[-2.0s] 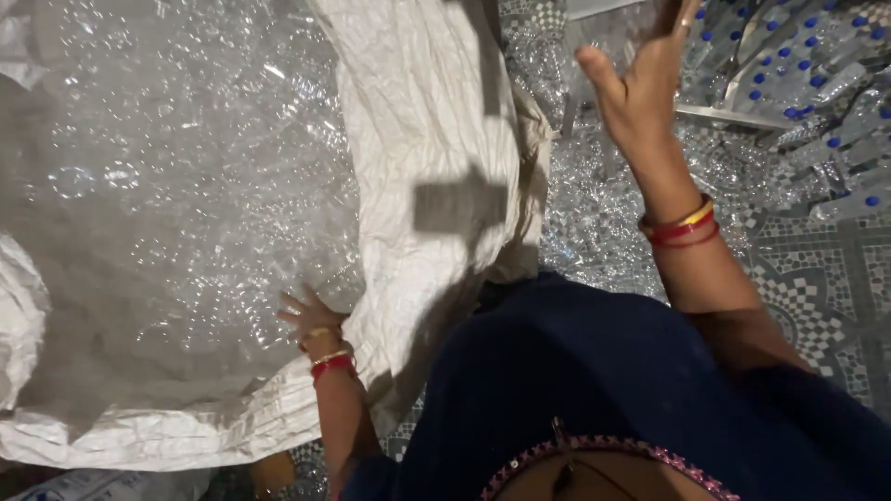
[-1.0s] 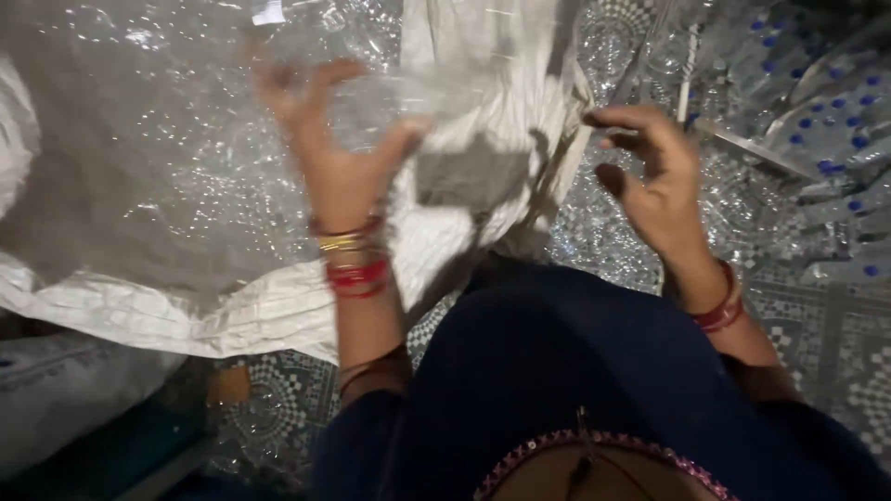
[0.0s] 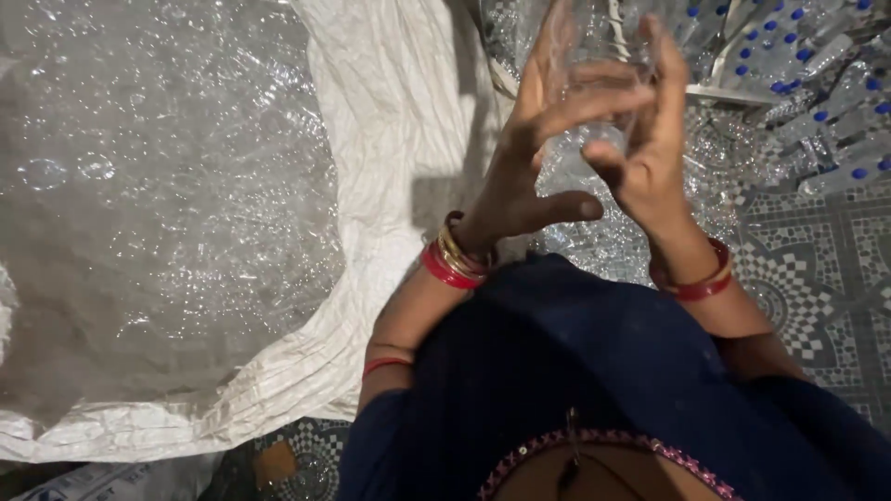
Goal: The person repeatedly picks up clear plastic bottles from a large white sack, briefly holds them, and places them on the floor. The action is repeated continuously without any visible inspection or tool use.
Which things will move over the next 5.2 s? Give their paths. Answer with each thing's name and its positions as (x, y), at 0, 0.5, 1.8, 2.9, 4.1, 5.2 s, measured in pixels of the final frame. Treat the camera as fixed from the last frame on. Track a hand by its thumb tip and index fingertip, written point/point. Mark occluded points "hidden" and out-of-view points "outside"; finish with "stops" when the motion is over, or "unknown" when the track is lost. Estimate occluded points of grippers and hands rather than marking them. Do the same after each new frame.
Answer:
bunch of clear plastic bottles: hidden hidden hidden hidden (349, 237) (555, 144)
left hand: (599, 217)/(629, 108) (324, 272)/(274, 261) (292, 231)/(231, 223) (271, 297)/(241, 303) (287, 228)/(320, 167) (534, 256)/(559, 157)
right hand: (591, 167)/(651, 36) (609, 49)/outside (589, 100)/(623, 3) unknown

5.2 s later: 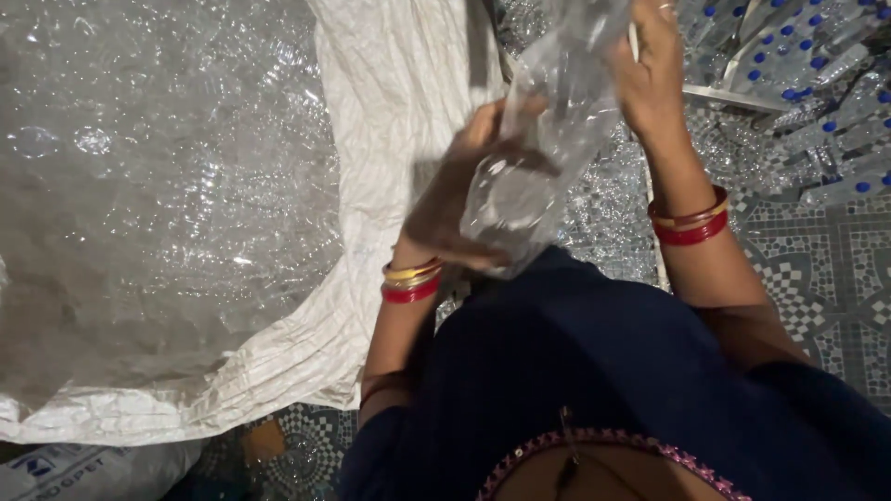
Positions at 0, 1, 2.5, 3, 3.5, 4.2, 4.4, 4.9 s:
bunch of clear plastic bottles: (543, 146) (639, 87) hidden hidden hidden hidden hidden hidden
bunch of clear plastic bottles: hidden hidden hidden hidden hidden (346, 249) (339, 245) (363, 278)
left hand: (515, 262)/(543, 160) (619, 228)/(659, 239) (393, 295)/(336, 287) (252, 260)/(225, 244) (253, 395)/(241, 357) (329, 301)/(327, 277) (321, 301)/(315, 276) (374, 354)/(344, 252)
right hand: (618, 53)/(633, 41) (690, 174)/(648, 64) unknown

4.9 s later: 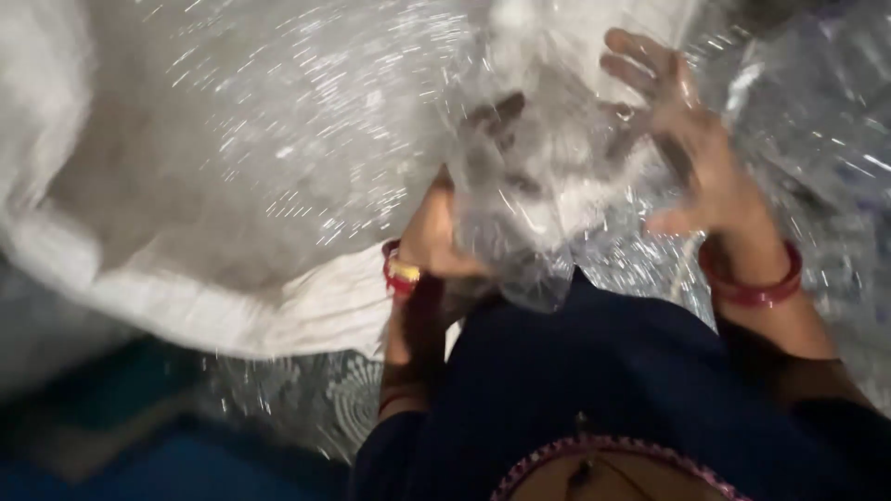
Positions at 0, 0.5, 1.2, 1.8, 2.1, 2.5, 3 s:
bunch of clear plastic bottles: (543, 181) (789, 242) (717, 238) (792, 241) outside hidden hidden
left hand: (505, 265)/(518, 149) (723, 308)/(770, 238) (641, 220)/(797, 165) (773, 323)/(816, 218) outside (765, 72)/(778, 17) (398, 233)/(384, 201)
right hand: (634, 228)/(600, 92) (823, 289)/(850, 225) (853, 146)/outside (868, 190)/(873, 141) outside (825, 135)/(863, 78) (785, 149)/(853, 110)

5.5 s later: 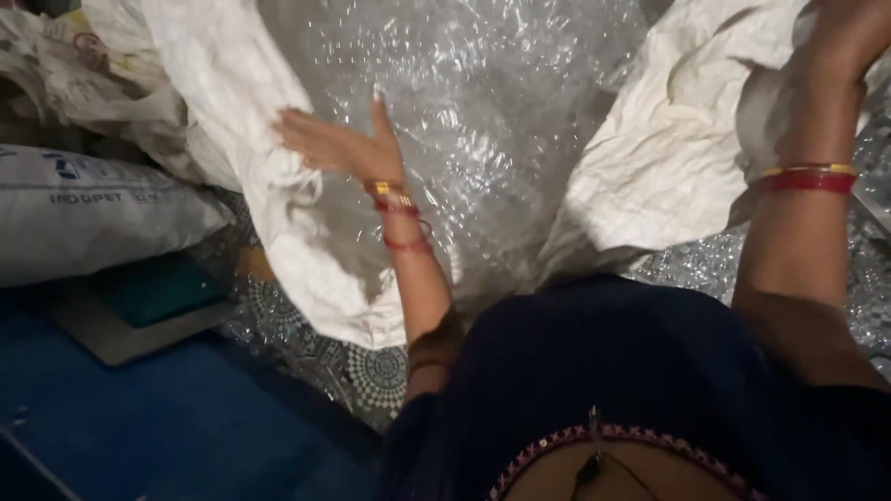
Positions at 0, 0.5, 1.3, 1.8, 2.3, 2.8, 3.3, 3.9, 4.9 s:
bunch of clear plastic bottles: hidden hidden (507, 122) (580, 93) (817, 238) outside outside outside hidden
left hand: (369, 94)/(283, 117) (427, 213)/(395, 210) (470, 203)/(483, 169) (542, 168)/(555, 136) (661, 243)/(704, 174) (883, 337)/outside outside outside (587, 78)/(560, 43)
right hand: outside (585, 45)/(627, 13) (521, 82)/(517, 57) (606, 101)/(620, 25) (845, 351)/outside outside unknown

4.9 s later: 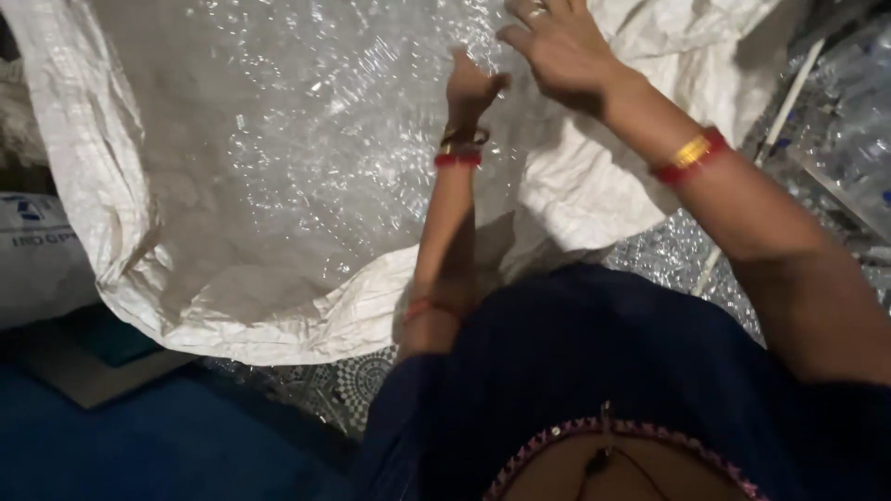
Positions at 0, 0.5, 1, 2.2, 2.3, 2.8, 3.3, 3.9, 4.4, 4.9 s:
bunch of clear plastic bottles: hidden hidden (433, 173) (561, 141) (675, 150) outside outside outside outside outside
left hand: (499, 79)/(465, 50) (408, 126)/(398, 71) (354, 215)/(401, 195) (527, 240)/(524, 146) (619, 254)/(651, 164) (853, 293)/outside outside outside outside outside

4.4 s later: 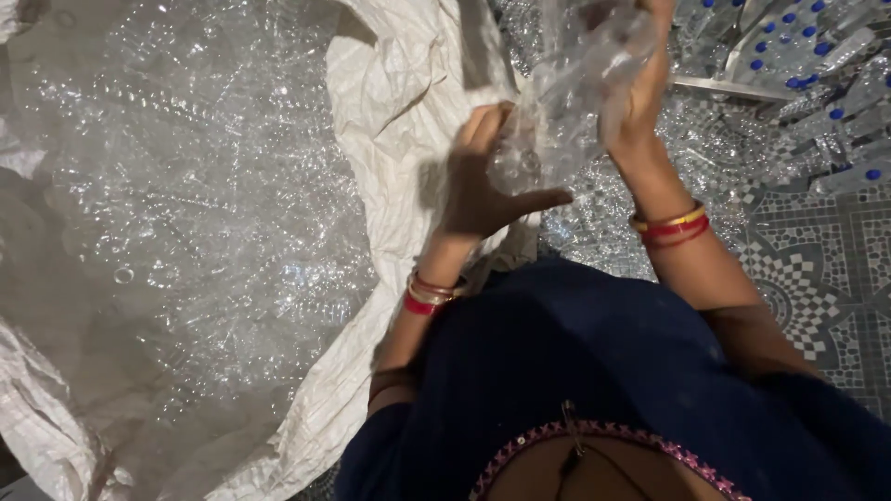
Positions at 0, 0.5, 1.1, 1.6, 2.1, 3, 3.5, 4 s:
bunch of clear plastic bottles: (571, 90) (574, 68) hidden hidden hidden hidden hidden hidden
bunch of clear plastic bottles: hidden hidden hidden hidden (369, 196) (533, 219) (613, 254) (533, 241)
left hand: (573, 204)/(521, 109) (604, 129)/(566, 74) (356, 302)/(325, 254) (400, 201)/(370, 188) (360, 237)/(341, 185) (543, 319)/(530, 180) (577, 235)/(638, 221) (530, 218)/(579, 224)
right hand: (618, 64)/(614, 7) (566, 121)/(605, 54) (466, 201)/(462, 195) (346, 120)/(352, 101) (410, 197)/(401, 88) (622, 54)/(637, 32) (720, 210)/(597, 150) (600, 116)/(662, 9)

